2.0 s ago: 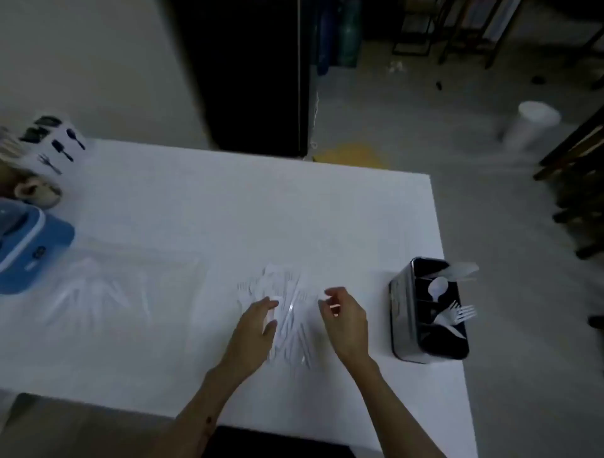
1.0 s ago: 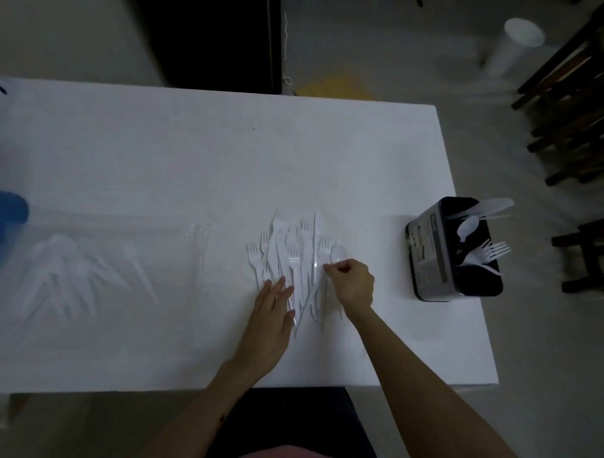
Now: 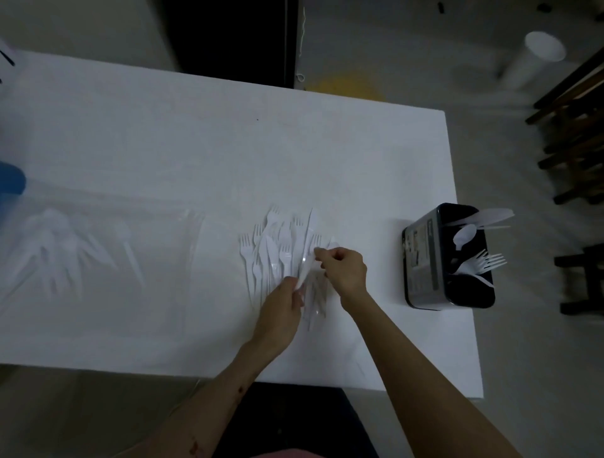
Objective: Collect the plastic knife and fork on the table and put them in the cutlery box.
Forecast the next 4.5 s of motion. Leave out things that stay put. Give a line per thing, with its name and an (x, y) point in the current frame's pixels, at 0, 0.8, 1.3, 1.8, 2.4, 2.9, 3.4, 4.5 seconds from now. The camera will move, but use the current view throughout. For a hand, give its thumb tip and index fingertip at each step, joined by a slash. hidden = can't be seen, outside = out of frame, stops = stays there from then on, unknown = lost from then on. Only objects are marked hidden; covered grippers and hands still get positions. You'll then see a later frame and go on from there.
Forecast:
bunch of white plastic knives: (304, 269) (289, 264) (280, 280) (279, 285) (283, 280) (281, 283) (282, 279) (284, 278)
white plastic spoon: (329, 259) (329, 259) (346, 268) (357, 268) stops
left hand: (300, 291)/(305, 289) (297, 257)/(301, 261) (282, 278)/(290, 275) (284, 282)/(291, 279) (284, 276)/(294, 277) (283, 271)/(288, 271) (282, 262)/(290, 268) (292, 276)/(294, 270)
right hand: (320, 250)/(320, 263) (298, 297)/(309, 304) (345, 272)/(350, 276) (325, 279)/(331, 283) (334, 283)/(341, 286) (313, 287)/(324, 292) (318, 291)/(326, 291) (337, 295)/(341, 300)

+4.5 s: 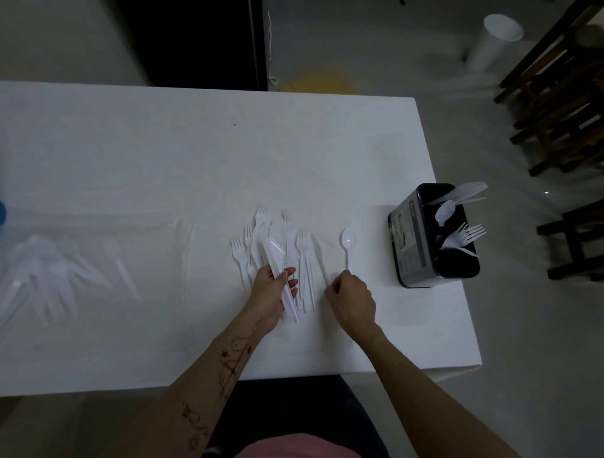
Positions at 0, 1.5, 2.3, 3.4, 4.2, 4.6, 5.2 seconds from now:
white plastic fork: (303, 262) (303, 262) (301, 261) (333, 256) stops
left hand: (286, 272)/(288, 266) (285, 271)/(285, 266) (274, 263)/(273, 261) (278, 268)/(277, 265) (287, 262)/(286, 260) (275, 267)/(271, 264) (284, 266)/(282, 263)
right hand: (332, 285)/(337, 289) (334, 287)/(340, 289) (304, 273)/(311, 276) (326, 282)/(330, 279) (299, 288)/(297, 289) (301, 285)/(310, 284) (324, 277)/(325, 280)

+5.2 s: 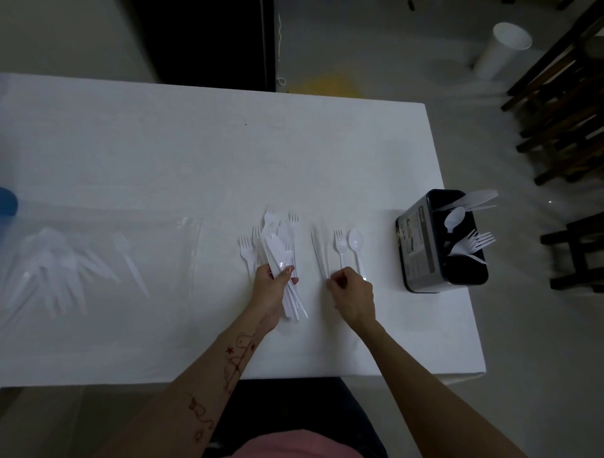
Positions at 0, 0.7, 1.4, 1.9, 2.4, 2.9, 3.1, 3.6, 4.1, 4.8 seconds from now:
bunch of white plastic knives: (283, 275) (275, 275) (258, 278) (256, 281) (255, 281) (260, 277) (262, 273) (261, 272) (256, 275) (253, 274)
white plastic fork: (288, 264) (288, 264) (288, 264) (325, 256) (315, 257) stops
left hand: (291, 267)/(289, 263) (280, 266)/(279, 261) (264, 265)/(261, 264) (263, 269)/(260, 266) (260, 268)/(259, 266) (266, 265)/(264, 262) (273, 262)/(267, 258) (273, 261)/(269, 257) (266, 266)/(261, 261) (268, 260)/(261, 258)
right hand: (331, 280)/(331, 282) (327, 278)/(331, 282) (285, 281)/(300, 283) (329, 269)/(333, 273) (295, 283)/(304, 285) (311, 276)/(314, 278) (300, 281)/(304, 281) (297, 284)/(294, 283) stops

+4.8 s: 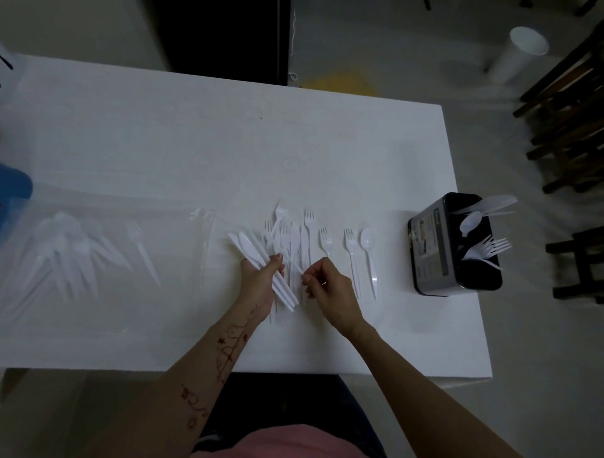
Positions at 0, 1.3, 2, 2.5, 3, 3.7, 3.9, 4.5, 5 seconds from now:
bunch of white plastic knives: (265, 268) (274, 272) (271, 275) (263, 272) (267, 277) (252, 278) (255, 280) stops
left hand: (281, 255)/(273, 253) (285, 261)/(282, 253) (282, 264)/(276, 257) (270, 257)/(266, 253) (275, 264)/(272, 261) (262, 266)/(260, 258) (266, 269)/(263, 260) (272, 269)/(272, 262) (271, 266)/(270, 260)
right hand: (307, 277)/(309, 277) (308, 277)/(309, 277) (320, 273)/(325, 276) (299, 272)/(306, 279) (315, 277)/(315, 280) (304, 274)/(308, 279) (307, 282)/(311, 281) (297, 283)/(311, 285) (314, 282)/(317, 286)

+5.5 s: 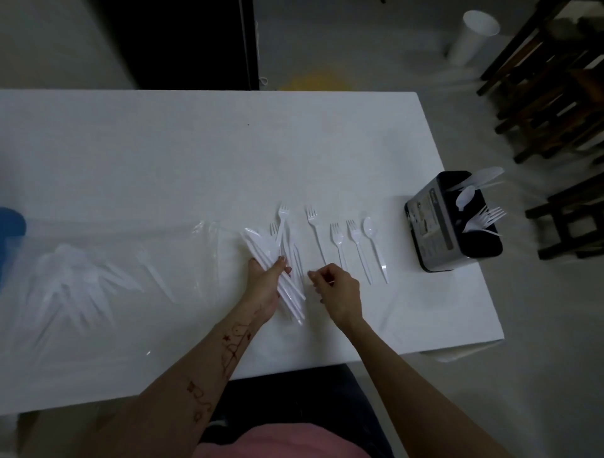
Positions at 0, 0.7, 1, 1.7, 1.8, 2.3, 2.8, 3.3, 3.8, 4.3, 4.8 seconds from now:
bunch of white plastic knives: (277, 272) (279, 280) (278, 274) (275, 271) (276, 274) (276, 273) (260, 282) stops
left hand: (286, 259)/(279, 255) (294, 264)/(290, 260) (290, 252)/(287, 250) (288, 255)/(287, 253) (289, 254)/(285, 254) (291, 257)/(282, 255) (273, 265)/(272, 260) (273, 266)/(271, 259) (279, 266)/(275, 259) (269, 266)/(267, 260) (271, 264)/(271, 259)
right hand: (311, 273)/(315, 279) (332, 273)/(336, 276) (301, 287)/(305, 287) (331, 274)/(334, 278) (331, 275)/(334, 279) (305, 284)/(308, 284) (319, 278)/(323, 267) (307, 281)/(316, 283) (307, 273)/(313, 275) (302, 277)/(312, 278) (319, 281)/(324, 283)

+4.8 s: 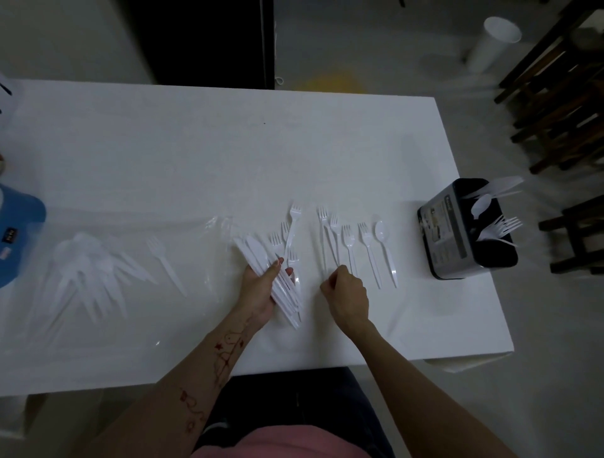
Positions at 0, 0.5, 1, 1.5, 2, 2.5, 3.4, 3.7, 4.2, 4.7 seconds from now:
bunch of white plastic knives: (270, 278) (267, 275) (250, 279) (289, 248) (407, 177) (483, 139) (480, 180) (483, 181) (489, 184) (489, 184)
white plastic fork: (294, 271) (294, 271) (310, 263) hidden hidden hidden hidden hidden hidden (318, 263)
left hand: (281, 263)/(281, 257) (277, 259)/(277, 255) (260, 268)/(251, 258) (301, 238)/(293, 227) (435, 169)/(421, 157) (520, 136)/(498, 121) (497, 185)/(497, 171) (487, 185)/(486, 164) (392, 216)/(391, 198) (316, 278)/(327, 274)
right hand: (328, 282)/(333, 284) (299, 287)/(303, 291) (310, 291)/(308, 270) (346, 242)/(322, 245) (471, 171)/(460, 163) (542, 121)/(540, 108) (488, 165)/(481, 165) (502, 157)/(480, 152) (447, 173)/(443, 156) (383, 255)/(390, 257)

